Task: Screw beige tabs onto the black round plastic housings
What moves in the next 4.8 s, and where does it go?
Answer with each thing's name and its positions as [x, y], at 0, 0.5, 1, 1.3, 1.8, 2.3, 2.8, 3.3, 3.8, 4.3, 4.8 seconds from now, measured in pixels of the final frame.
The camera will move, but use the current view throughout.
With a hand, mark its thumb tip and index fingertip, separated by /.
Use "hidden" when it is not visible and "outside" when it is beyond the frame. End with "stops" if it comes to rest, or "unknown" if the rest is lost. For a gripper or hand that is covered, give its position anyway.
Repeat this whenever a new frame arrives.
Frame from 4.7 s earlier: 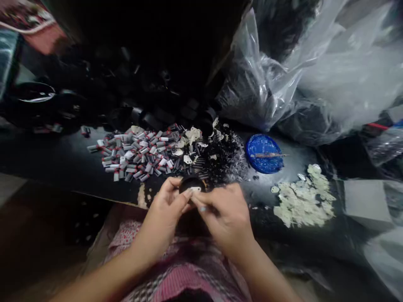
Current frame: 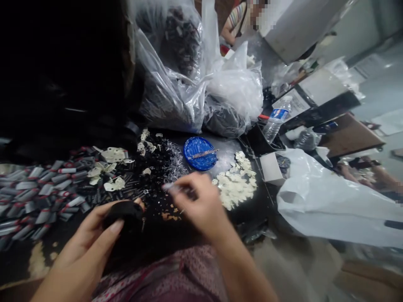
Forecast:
black round plastic housing: hidden [121, 212] [128, 213] [149, 201] [148, 211] [127, 232] [114, 217] [116, 222] [120, 233] [120, 235] [113, 228]
small metal screwdriver: [185, 191] [214, 158] [217, 163] [190, 186] [181, 203] [174, 207] [155, 214] [157, 216] [153, 230] [153, 232] [147, 224]
small grey part with red band: [167, 188] [208, 158] [202, 162] [170, 188] [161, 204] hidden hidden hidden hidden hidden hidden
right hand: [175, 186]/[176, 186] [210, 158]/[210, 158] [205, 162]/[207, 167] [177, 184]/[180, 189] [163, 210]/[163, 205] [158, 212]/[157, 216] [145, 216]/[144, 217] [146, 219]/[140, 219] [136, 233]/[131, 234] [140, 232]/[132, 234] [149, 236]/[136, 224]

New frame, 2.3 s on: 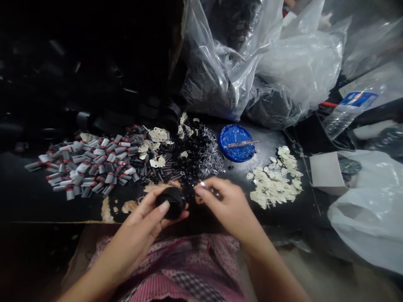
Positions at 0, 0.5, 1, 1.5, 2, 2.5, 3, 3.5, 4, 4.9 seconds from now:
black round plastic housing: [171, 203] [160, 188] [162, 192] [167, 203] [167, 204] [160, 197] [162, 200] [177, 203] [177, 189] [185, 193]
small metal screwdriver: [211, 190] [194, 193] [197, 196] [197, 208] [198, 209] [189, 201] [189, 205] [225, 181] [214, 192] [197, 210]
left hand: [171, 200]/[176, 192] [160, 186]/[163, 180] [160, 190]/[165, 182] [164, 195]/[172, 188] [165, 195]/[176, 188] [158, 189]/[163, 183] [161, 192]/[167, 188] [174, 197]/[176, 188] [178, 186]/[183, 180] [187, 205]/[186, 190]
right hand: [196, 192]/[194, 196] [185, 193]/[183, 194] [186, 196]/[182, 195] [181, 206]/[178, 206] [185, 207]/[179, 206] [190, 212]/[180, 198] [189, 218]/[178, 205] [220, 184]/[215, 182] [201, 190]/[204, 194] [193, 200]/[190, 204]

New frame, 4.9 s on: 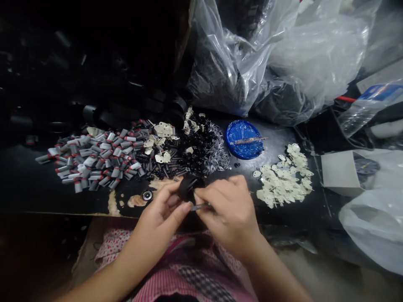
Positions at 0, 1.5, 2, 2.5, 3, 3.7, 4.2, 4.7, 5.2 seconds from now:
black round plastic housing: [190, 189] [153, 172] [152, 173] [156, 177] [152, 176] [167, 181] [165, 188] hidden hidden
small metal screwdriver: [202, 206] [191, 150] [194, 148] [191, 183] [185, 192] [181, 200] [177, 211] [162, 216] [163, 208]
left hand: [192, 201]/[191, 186] [144, 177]/[150, 165] [143, 176]/[150, 165] [146, 181]/[157, 173] [145, 181]/[152, 176] [161, 191]/[164, 180] [165, 191]/[161, 188] [6, 215]/[13, 191] [53, 152]/[8, 111]
right hand: [198, 196]/[195, 200] [192, 150]/[189, 150] [194, 147]/[193, 148] [180, 182]/[182, 186] [173, 192]/[169, 193] [179, 191]/[173, 192] [171, 202]/[164, 205] [145, 216]/[136, 222] [146, 211]/[134, 201]

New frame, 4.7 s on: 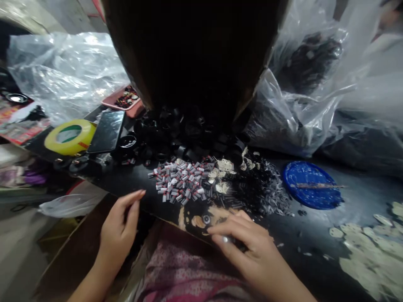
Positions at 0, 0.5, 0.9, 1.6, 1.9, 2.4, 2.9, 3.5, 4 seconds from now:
black round plastic housing: hidden [164, 160] [202, 218] [186, 201] [183, 193] [197, 199] [221, 214] [229, 212] [238, 213]
small metal screwdriver: [230, 241] [229, 233] [215, 226] [208, 202] [208, 188] [237, 199] [261, 220] [335, 189] [356, 205]
small grey part with red band: hidden hidden hidden hidden hidden [216, 199] [246, 213] [321, 186] [322, 196]
left hand: [138, 204]/[141, 190] [169, 173]/[158, 149] [198, 217]/[202, 207] [185, 200]/[185, 192] [184, 192]/[184, 184] [199, 195]/[202, 190] [224, 212]/[219, 201] [235, 212]/[225, 204] [241, 209]/[234, 203]
right hand: [216, 235]/[209, 237] [214, 231]/[206, 219] [207, 225]/[201, 213] [208, 200]/[202, 197] [210, 187]/[207, 187] [225, 198]/[223, 196] [249, 217]/[251, 217] [329, 189]/[328, 188] [333, 197]/[332, 203]

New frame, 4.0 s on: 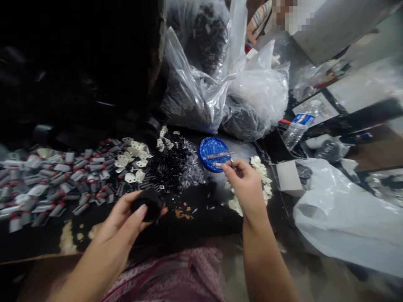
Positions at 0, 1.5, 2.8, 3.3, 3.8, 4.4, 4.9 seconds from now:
black round plastic housing: [148, 206] [142, 226] [138, 223] [137, 232] [139, 228] [141, 228] [136, 227]
small metal screwdriver: [234, 167] [188, 212] [174, 217] [175, 225] [156, 246] [162, 238] [164, 227]
left hand: [148, 201]/[147, 194] [141, 223]/[148, 213] [135, 217]/[142, 206] [135, 223]/[144, 213] [136, 217]/[145, 209] [141, 218]/[147, 208] [134, 217]/[142, 209]
right hand: [223, 165]/[224, 169] [171, 214]/[166, 215] [159, 218]/[155, 216] [151, 234]/[152, 235] [157, 235]/[149, 228] [162, 229]/[154, 233] [158, 240]/[149, 226]

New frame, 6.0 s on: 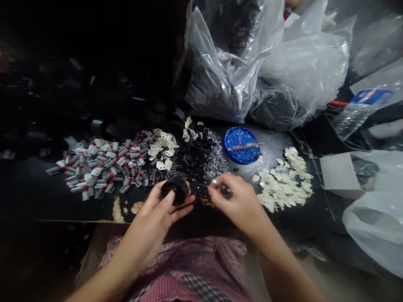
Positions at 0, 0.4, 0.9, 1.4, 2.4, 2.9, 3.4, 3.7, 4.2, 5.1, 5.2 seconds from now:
black round plastic housing: [174, 190] [172, 191] [183, 193] [157, 190] [156, 178] [166, 184] [168, 194] [144, 213] hidden hidden hidden
black round plastic housing: hidden hidden hidden hidden hidden hidden hidden hidden outside [117, 204] [102, 201]
small metal screwdriver: [222, 188] [207, 195] [196, 203] [181, 188] [183, 190] [179, 199] [179, 212] [162, 229] [160, 226] [154, 189] [143, 179]
beige tab: hidden hidden hidden hidden [170, 188] [172, 190] [171, 196] [148, 217] hidden hidden hidden
left hand: [173, 189]/[176, 184] [170, 189]/[174, 183] [185, 202]/[183, 190] [151, 195]/[155, 186] [149, 184]/[157, 179] [161, 192]/[161, 182] [167, 194]/[160, 191] [143, 216]/[144, 208] [24, 182]/[9, 163] [109, 201]/[115, 189] [97, 199]/[102, 188]
right hand: [210, 186]/[210, 189] [193, 194]/[194, 199] [192, 197]/[189, 202] [177, 185]/[168, 183] [179, 191]/[171, 189] [177, 196]/[173, 196] [177, 200]/[171, 202] [156, 227]/[146, 230] [144, 230]/[136, 238] [136, 194]/[138, 192] [136, 183]/[141, 184]

